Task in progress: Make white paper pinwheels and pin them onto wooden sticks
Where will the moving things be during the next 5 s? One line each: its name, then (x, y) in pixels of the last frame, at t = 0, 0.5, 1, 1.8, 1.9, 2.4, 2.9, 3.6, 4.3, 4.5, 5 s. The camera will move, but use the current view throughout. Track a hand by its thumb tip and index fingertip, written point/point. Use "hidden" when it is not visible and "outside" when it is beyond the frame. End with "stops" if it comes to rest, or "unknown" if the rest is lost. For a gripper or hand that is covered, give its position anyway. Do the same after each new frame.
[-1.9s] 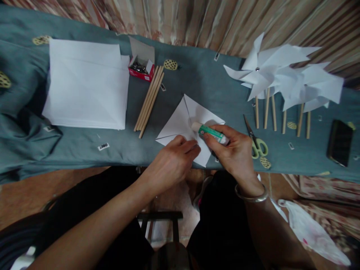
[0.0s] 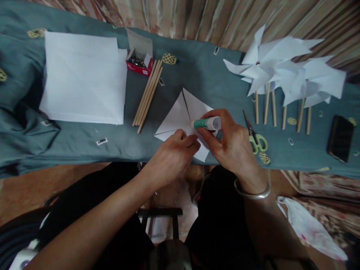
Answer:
green and white glue stick: (206, 124) (206, 119) (208, 124) (211, 134) (211, 136) (209, 138) (201, 143) (159, 125) (128, 111) stops
white glue stick cap: hidden hidden hidden (178, 139) (177, 139) (179, 141) (177, 145) (145, 136) (119, 129) stops
left hand: (193, 152)/(195, 151) (192, 152)/(194, 152) (191, 147)/(195, 133) (189, 148)/(184, 130) (189, 148)/(184, 133) (188, 152)/(184, 136) (185, 156)/(185, 138) unknown
right hand: (199, 129)/(201, 120) (200, 116)/(208, 123) unknown

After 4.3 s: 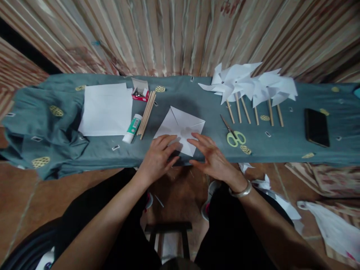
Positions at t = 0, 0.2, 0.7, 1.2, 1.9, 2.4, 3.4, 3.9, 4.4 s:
left hand: (176, 155)/(180, 145) (181, 152)/(184, 143) (178, 147)/(181, 145) (179, 144)/(181, 139) (178, 143)/(181, 140) (178, 142)/(180, 140) (178, 144)/(180, 140) (168, 140)/(176, 135) (182, 153)/(185, 150)
right hand: (192, 160)/(186, 142) (190, 158)/(186, 141) (188, 143)/(187, 139) (186, 139)/(185, 140) (186, 137)/(185, 138) (187, 139)/(178, 132) (201, 124)/(197, 114) (202, 135)/(202, 130) (205, 140)/(201, 139)

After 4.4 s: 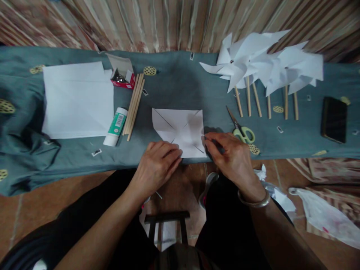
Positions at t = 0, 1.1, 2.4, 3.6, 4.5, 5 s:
left hand: (179, 158)/(182, 153) (178, 159)/(184, 151) (178, 158)/(184, 151) (179, 158)/(183, 153) (167, 151)/(175, 147) (163, 146)/(172, 141)
right hand: (207, 142)/(202, 139) (189, 140)/(186, 143) (187, 143)/(175, 137) (191, 141)/(178, 135) (205, 124)/(199, 119) (200, 143)/(187, 132)

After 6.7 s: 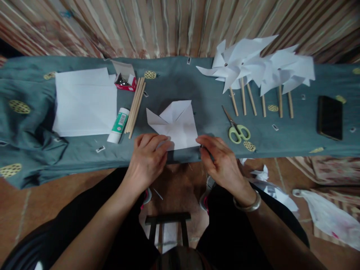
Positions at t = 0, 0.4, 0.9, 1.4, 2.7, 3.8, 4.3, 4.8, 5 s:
left hand: (164, 150)/(173, 144) (178, 150)/(181, 145) (175, 148)/(178, 145) (174, 157)/(178, 149) (173, 152)/(178, 147) (173, 153)/(177, 148) stops
right hand: (204, 150)/(193, 142) (201, 148)/(190, 137) (203, 141)/(194, 132) (187, 144)/(185, 144) (181, 140)/(183, 142) (181, 142)/(170, 135) (180, 147)/(167, 133) (181, 149)/(168, 134) (182, 149)/(169, 136)

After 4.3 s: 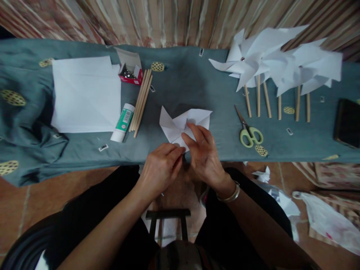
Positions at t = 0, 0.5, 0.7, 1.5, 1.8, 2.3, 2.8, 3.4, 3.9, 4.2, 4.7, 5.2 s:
white paper square with diagonal slits: (183, 133) (182, 134) (183, 133) (187, 131) (188, 135) (191, 137) stops
left hand: (181, 156)/(186, 150) (181, 156)/(185, 151) (181, 156)/(184, 152) (171, 149)/(178, 145) (171, 144)/(179, 140) (183, 147)/(191, 144) (183, 148)/(195, 144) (183, 147)/(193, 144) (185, 147)/(193, 145) (182, 147)/(192, 145) (183, 147)/(193, 146) (190, 150)/(193, 147)
right hand: (188, 148)/(176, 133) (189, 150)/(177, 134) (190, 150)/(177, 136) (213, 125)/(209, 116) (216, 140)/(213, 135) (218, 147)/(214, 135) (224, 144)/(221, 131) (227, 158)/(214, 147) (217, 160)/(209, 157) (219, 158)/(214, 159) (215, 159)/(212, 159) (209, 154)/(208, 152)

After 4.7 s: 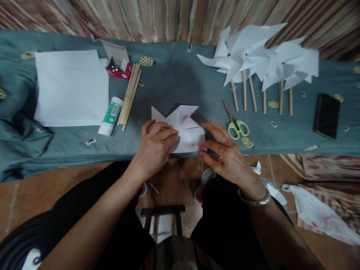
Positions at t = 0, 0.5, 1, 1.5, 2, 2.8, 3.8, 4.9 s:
left hand: (171, 140)/(181, 139) (177, 143)/(181, 140) (183, 151)/(181, 141) (181, 149)/(182, 141) (181, 150)/(181, 141) (182, 153)/(183, 141) stops
right hand: (202, 151)/(199, 152) (196, 146)/(195, 144) (194, 146)/(199, 147) (196, 144)/(194, 139) (194, 138)/(195, 138) (184, 135)/(180, 137) stops

